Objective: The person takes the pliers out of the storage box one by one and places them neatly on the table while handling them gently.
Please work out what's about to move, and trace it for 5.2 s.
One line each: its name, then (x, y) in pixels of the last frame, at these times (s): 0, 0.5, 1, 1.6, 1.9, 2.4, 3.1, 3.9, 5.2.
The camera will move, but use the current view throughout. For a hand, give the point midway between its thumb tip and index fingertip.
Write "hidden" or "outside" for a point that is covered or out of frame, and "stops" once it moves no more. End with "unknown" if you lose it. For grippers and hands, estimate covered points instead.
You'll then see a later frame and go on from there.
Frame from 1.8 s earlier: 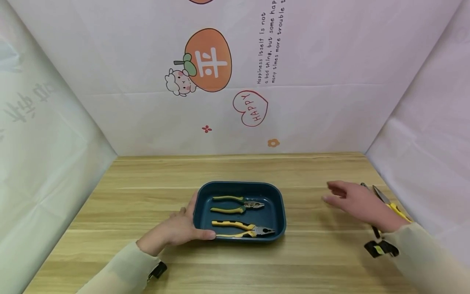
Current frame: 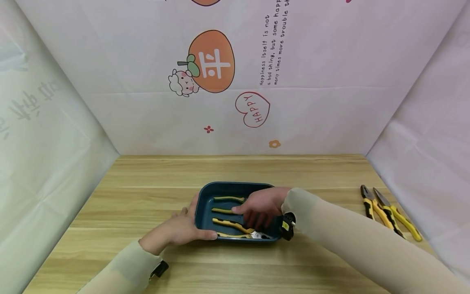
yellow and black pliers: (244, 232) (241, 232) (238, 232) (238, 232) (238, 231) (242, 221) (259, 197) (300, 186) (300, 203)
right hand: (242, 218) (241, 225) (245, 229) (246, 232) (246, 230) (248, 219) (264, 199) (306, 186) (310, 201)

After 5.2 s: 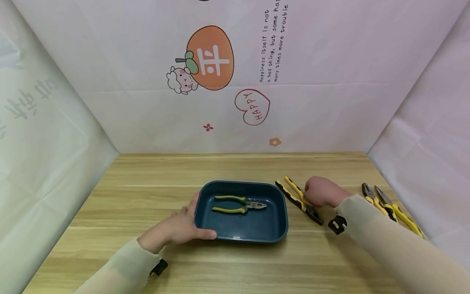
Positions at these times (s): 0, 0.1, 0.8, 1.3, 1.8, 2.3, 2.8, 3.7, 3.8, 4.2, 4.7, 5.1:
yellow and black pliers: (300, 202) (301, 202) (302, 198) (314, 214) (323, 212) (349, 209) (355, 208) stops
green and yellow pliers: (240, 205) (240, 205) (240, 205) (240, 205) (240, 205) (240, 205) (240, 205) (240, 205) (240, 205) (239, 203) (235, 219) (235, 225)
right hand: (310, 200) (307, 200) (310, 201) (313, 221) (325, 222) (346, 216) (352, 219) (267, 176) (257, 179) (239, 186) (233, 205) (228, 207)

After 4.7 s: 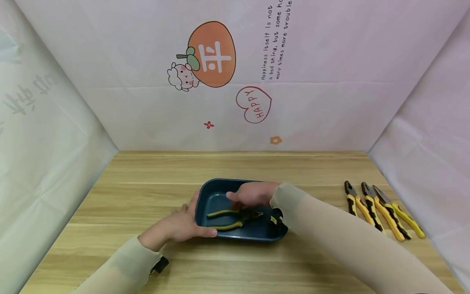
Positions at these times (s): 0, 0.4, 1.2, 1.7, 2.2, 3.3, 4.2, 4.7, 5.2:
green and yellow pliers: (236, 218) (236, 224) (237, 224) (236, 229) (235, 228) (237, 229) (243, 224) (256, 203) (282, 200)
right hand: (233, 203) (228, 206) (230, 205) (231, 214) (230, 220) (238, 226) (246, 217) (259, 197) (287, 190)

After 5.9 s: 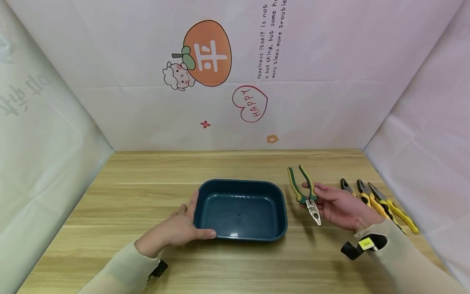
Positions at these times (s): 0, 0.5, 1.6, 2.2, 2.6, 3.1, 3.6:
green and yellow pliers: (306, 195) (309, 209) (304, 211) (311, 205) (316, 206) (325, 205) hidden
right hand: (313, 187) (315, 199) (306, 216) (311, 205) (311, 206) (321, 213) unknown

